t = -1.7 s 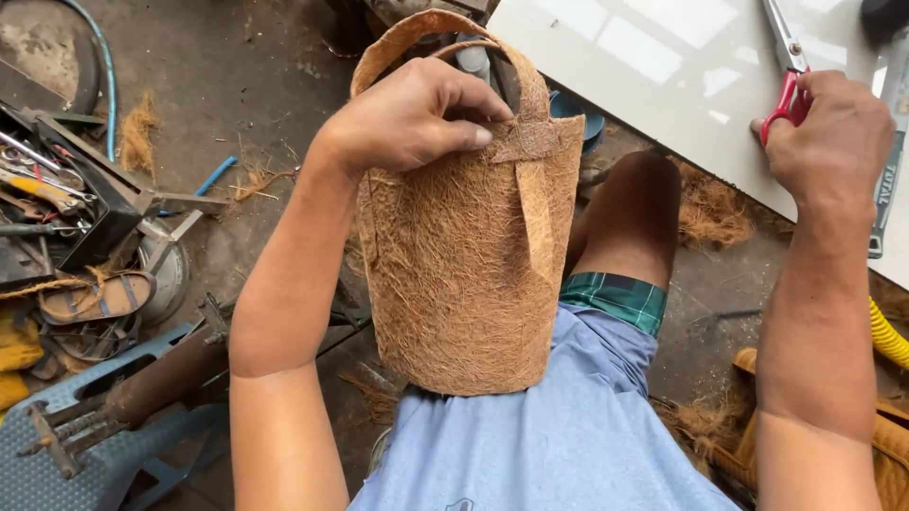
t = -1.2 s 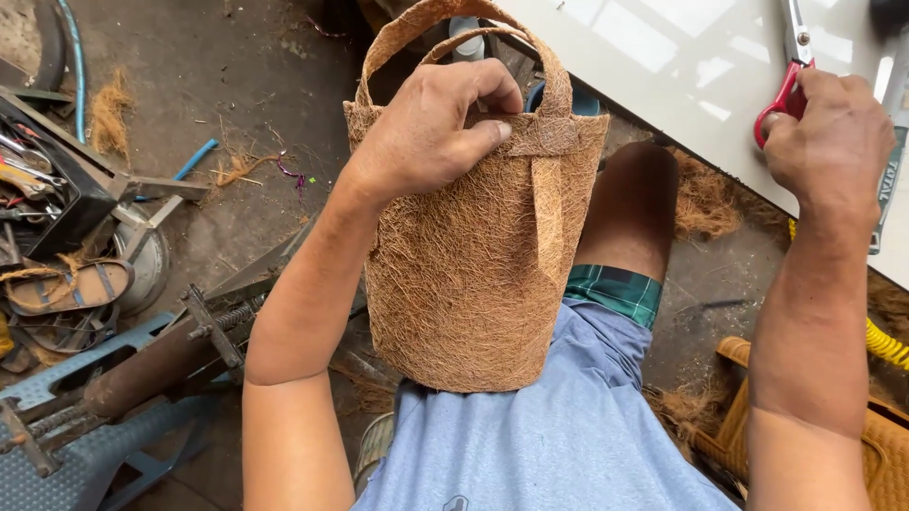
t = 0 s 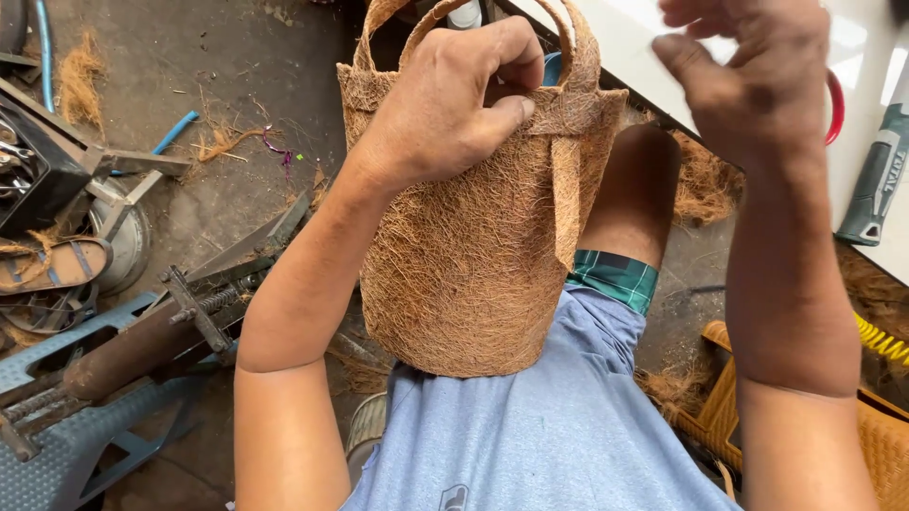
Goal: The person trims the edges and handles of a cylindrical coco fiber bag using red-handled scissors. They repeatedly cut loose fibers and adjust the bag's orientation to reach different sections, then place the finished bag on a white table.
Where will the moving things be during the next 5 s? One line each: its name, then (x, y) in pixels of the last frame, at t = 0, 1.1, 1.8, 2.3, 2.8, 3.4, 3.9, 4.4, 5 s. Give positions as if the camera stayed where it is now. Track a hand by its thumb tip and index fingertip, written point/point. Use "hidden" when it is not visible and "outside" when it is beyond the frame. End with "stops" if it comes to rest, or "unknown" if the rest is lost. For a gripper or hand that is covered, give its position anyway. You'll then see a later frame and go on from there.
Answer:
coco fiber bag: (469, 227) (489, 229) (488, 229) (489, 232) (495, 235) (503, 238) (498, 234) (492, 236) (486, 236)
left hand: (521, 102)/(527, 92) (570, 102)/(572, 83) (550, 101)/(548, 59) (540, 103)/(558, 61) (553, 109)/(583, 76) (558, 114)/(584, 84) (546, 114)/(578, 43) (551, 111)/(565, 38) (564, 96)/(553, 24)
right hand: (661, 37)/(668, 1) (589, 73)/(612, 78) (620, 112)/(564, 3) (589, 90)/outside (602, 78)/outside (615, 99)/outside (597, 101)/outside (576, 98)/outside (588, 107)/(595, 15)

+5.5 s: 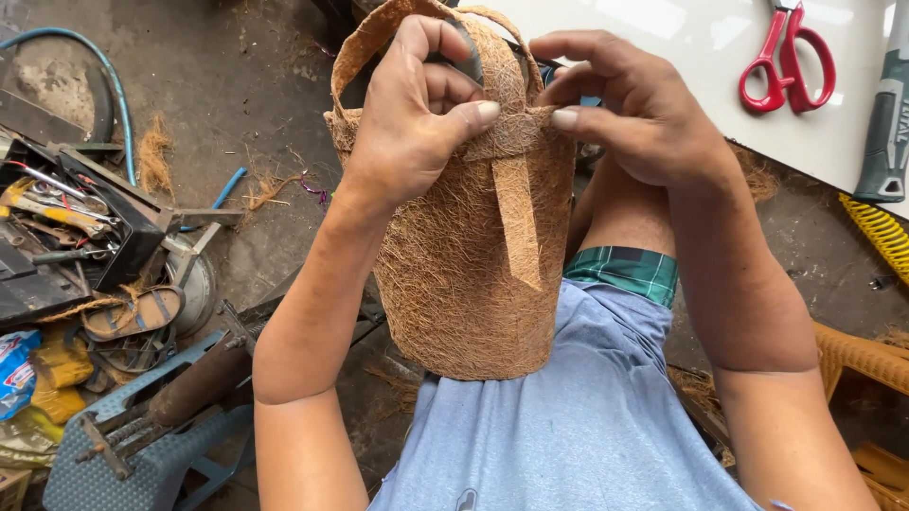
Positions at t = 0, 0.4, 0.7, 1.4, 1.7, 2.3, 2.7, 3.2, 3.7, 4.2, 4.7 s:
coco fiber bag: (466, 238) (457, 236) (430, 236) (427, 249) (428, 242) (434, 234) (435, 235) (434, 237) (435, 238) (439, 239) (446, 237)
red-handled scissors: (787, 26) (787, 26) outside (713, 97) (554, 222) (570, 218) (576, 218) (572, 216) (581, 216) (583, 225) (582, 229)
left hand: (499, 107)/(466, 62) (483, 135)/(502, 108) (429, 121)/(441, 105) (435, 139)/(420, 140) (436, 137)/(426, 141) (443, 133)/(436, 137) (442, 134)/(437, 137) (443, 139)/(403, 141) (444, 143)/(436, 149) (457, 152)/(395, 135) (463, 156)/(405, 139)
right hand: (552, 119)/(538, 48) (604, 62)/(598, 29) (773, 47)/(797, 22) (743, 172)/(723, 99) (630, 270)/(569, 226) (648, 262)/(583, 226) (658, 261)/(587, 227) (651, 259)/(583, 224) (661, 255)/(592, 219) (654, 269)/(592, 226) (638, 284)/(599, 232)

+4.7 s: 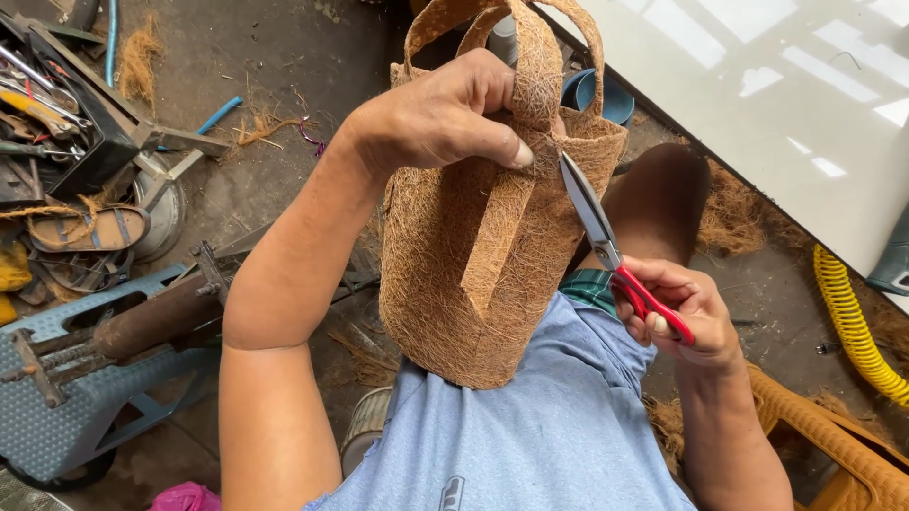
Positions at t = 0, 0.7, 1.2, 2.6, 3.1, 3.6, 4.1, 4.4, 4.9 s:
coco fiber bag: (486, 244) (494, 246) (500, 245) (509, 242) (511, 244) (517, 245) (518, 244) (518, 246) (499, 232)
red-handled scissors: (609, 258) (611, 267) (619, 266) (625, 264) (622, 263) (634, 265) (642, 265) (639, 263) (742, 202)
left hand: (523, 163)/(469, 130) (524, 170)/(545, 170) (539, 169)/(537, 175) (544, 161)/(490, 126) (545, 165)/(493, 126) (553, 167)/(507, 140) (556, 164)/(513, 138) (555, 165)/(511, 139) (531, 129)/(547, 127)
right hand: (652, 326)/(621, 263) (673, 324)/(614, 271) (687, 322)/(623, 274) (692, 316)/(617, 272) (676, 328)/(628, 273) (701, 324)/(631, 273) (710, 324)/(649, 275) (701, 327)/(650, 274) (734, 268)/(752, 204)

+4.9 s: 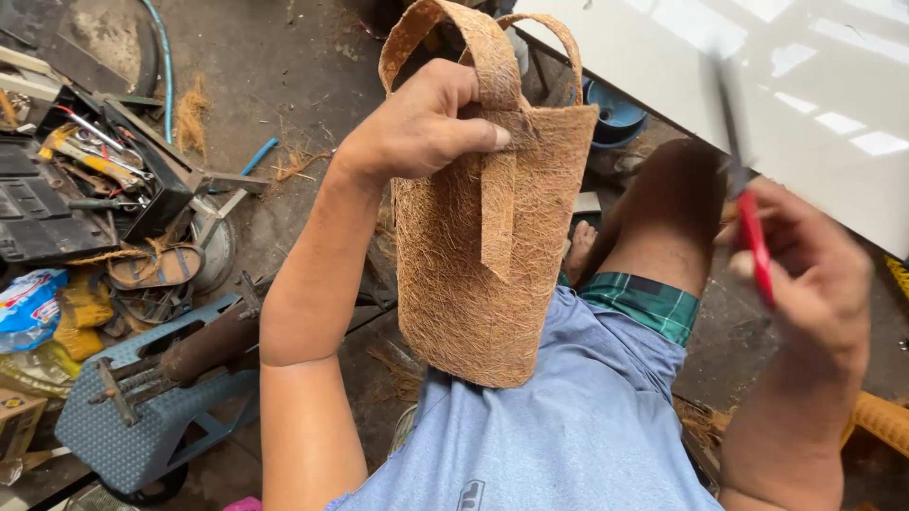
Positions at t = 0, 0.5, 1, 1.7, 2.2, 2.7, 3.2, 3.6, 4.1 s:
coco fiber bag: (486, 238) (458, 243) (464, 247) (457, 256) (463, 258) (465, 258) (472, 256) (466, 256) (459, 257)
red-handled scissors: (740, 187) (857, 15) (811, 35) stops
left hand: (505, 139)/(521, 136) (477, 140)/(470, 140) (499, 142)/(457, 153) (498, 147)/(446, 138) (505, 149)/(460, 151) (510, 150)/(456, 149) (510, 152)/(468, 149) (502, 151)/(468, 151) (491, 150)/(462, 160)
right hand: (742, 256)/(754, 188) (818, 77)/(862, 35) (553, 116)/(562, 102) (529, 111)/(534, 120) (550, 126)/(550, 139) (551, 128)/(552, 130) (560, 115)/(565, 126) (525, 140)/(527, 103) (534, 178)/(527, 175)

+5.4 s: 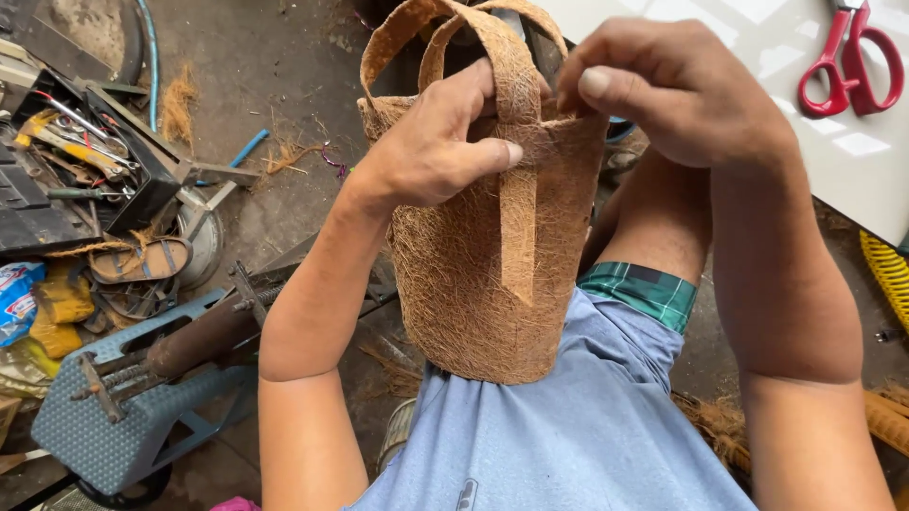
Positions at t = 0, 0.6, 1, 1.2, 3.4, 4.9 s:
coco fiber bag: (490, 244) (460, 230) (435, 227) (430, 219) (469, 142) (483, 153)
red-handled scissors: (849, 28) (849, 28) (849, 28) (849, 28) hidden (533, 252)
left hand: (518, 155)/(551, 102) (411, 113)/(431, 121) (334, 111)/(353, 122) (309, 100)/(330, 116) (399, 198)/(396, 188) (411, 213)/(410, 200)
right hand: (572, 97)/(554, 108) (621, 61)/(563, 36) (549, 98)/(511, 58) (505, 108)/(466, 54) unknown

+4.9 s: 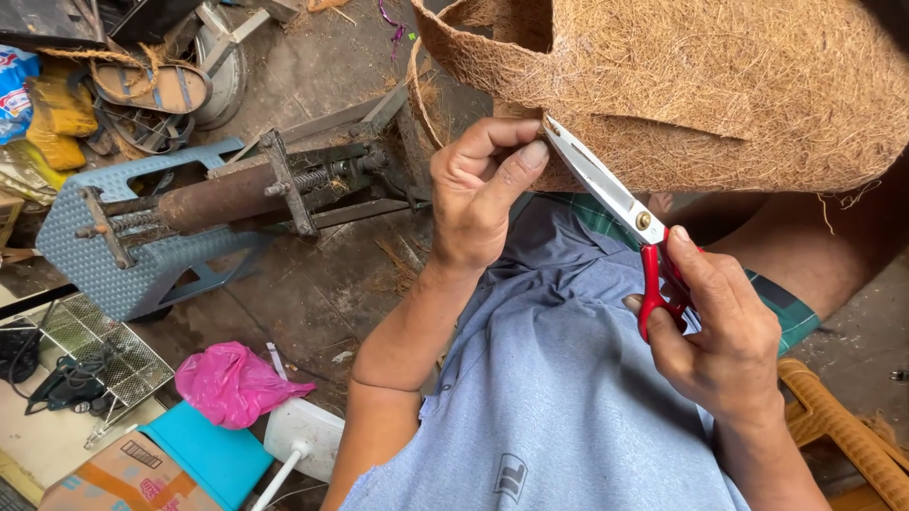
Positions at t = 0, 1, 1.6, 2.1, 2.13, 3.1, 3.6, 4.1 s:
coco fiber bag: (689, 92) (709, 103) (672, 109) (616, 109) (613, 106) (534, 239) (532, 250) (547, 258)
red-handled scissors: (646, 227) (656, 245) (658, 231) (781, 237) (793, 230) (697, 234) (706, 226) (693, 230)
left hand: (540, 151)/(541, 129) (552, 171)/(550, 148) (518, 175)/(493, 199) (504, 97)/(521, 74) (494, 84)/(521, 51) (528, 69)/(598, 50) (541, 82)/(596, 80) (553, 83)/(596, 85)
right hand: (646, 293)/(679, 236) (659, 309)/(695, 256) (664, 311)/(685, 229) (795, 359)/(806, 236) (813, 357)/(814, 231) (819, 350)/(701, 262) (806, 345)/(722, 247) (813, 357)/(706, 260)

